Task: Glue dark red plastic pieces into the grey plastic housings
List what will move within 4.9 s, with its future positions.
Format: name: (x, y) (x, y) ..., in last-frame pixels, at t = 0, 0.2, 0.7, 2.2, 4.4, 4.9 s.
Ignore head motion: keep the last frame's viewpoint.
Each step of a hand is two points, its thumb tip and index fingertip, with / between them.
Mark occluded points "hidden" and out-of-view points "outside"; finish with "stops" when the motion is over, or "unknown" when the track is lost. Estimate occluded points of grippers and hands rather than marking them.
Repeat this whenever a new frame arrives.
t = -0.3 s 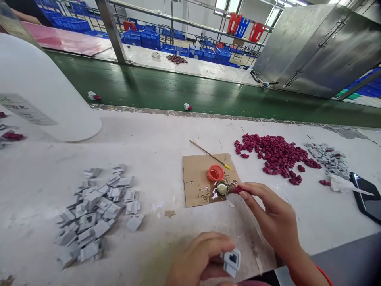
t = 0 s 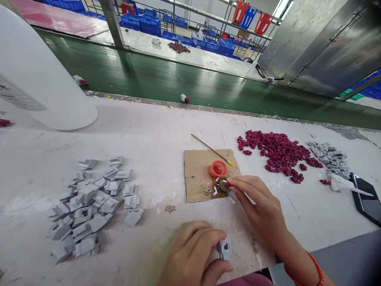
grey plastic housing: (224, 249) (220, 244) (220, 240) (206, 112) (135, 84) (135, 84)
dark red plastic piece: (229, 185) (226, 185) (237, 217) (212, 109) (140, 84) (140, 84)
dark red plastic piece: hidden hidden hidden hidden (235, 189) (223, 187)
left hand: (231, 264)/(228, 239) (219, 251)/(224, 236) (219, 250)/(220, 235) (229, 113)/(218, 107) unknown
right hand: (235, 188)/(226, 183) (234, 187)/(224, 183) (244, 220)/(238, 212) (279, 169)/(269, 163) (238, 190)/(232, 184) (232, 187)/(227, 183)

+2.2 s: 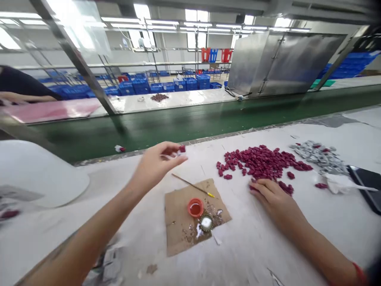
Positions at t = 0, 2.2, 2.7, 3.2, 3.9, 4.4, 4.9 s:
grey plastic housing: (179, 153) (115, 151) stops
dark red plastic piece: (183, 149) (120, 149) stops
grey plastic housing: hidden hidden hidden outside outside (161, 222) (150, 161)
dark red plastic piece: hidden (177, 245) (172, 243) (171, 243) outside (165, 216) (155, 157)
pile of dark red plastic pieces: (262, 163) (262, 163) (262, 163) (262, 163) (262, 163) (262, 163) (258, 169)
right hand: (256, 191)/(250, 184) (213, 230)/(203, 226) (208, 227)/(199, 225) (208, 229)/(200, 229) outside (223, 284)/(217, 243) (257, 163)/(255, 156)

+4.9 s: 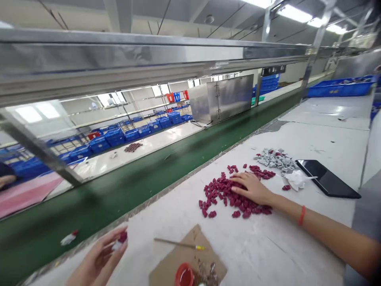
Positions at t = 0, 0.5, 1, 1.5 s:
grey plastic housing: (117, 245) (158, 175) (164, 174) hidden
dark red plastic piece: (123, 237) (162, 174) (167, 173) hidden
pile of dark red plastic pieces: (235, 193) (245, 199) (253, 206) (249, 201)
left hand: (128, 225)/(129, 217) (161, 171)/(159, 173) (234, 196)/(232, 188) (246, 164)/(244, 160)
right hand: (231, 189)/(228, 181) (256, 188)/(247, 179) (247, 188)/(240, 183) (264, 186)/(259, 178)

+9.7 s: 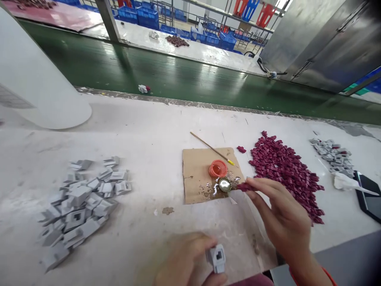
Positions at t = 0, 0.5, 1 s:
dark red plastic piece: (244, 187) (225, 184) (238, 219)
right hand: (250, 193)/(246, 185) (235, 188)/(225, 184) (243, 224)/(239, 218)

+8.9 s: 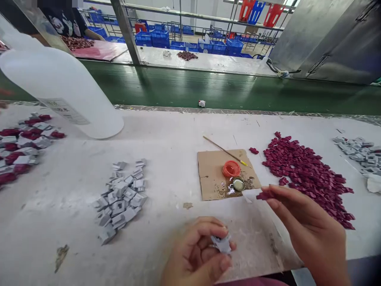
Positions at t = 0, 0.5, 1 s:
grey plastic housing: (222, 243) (226, 241) (230, 240)
dark red plastic piece: (265, 194) (243, 184) (244, 187)
right hand: (270, 200)/(268, 190) (252, 187)/(243, 184) (253, 195)/(246, 190)

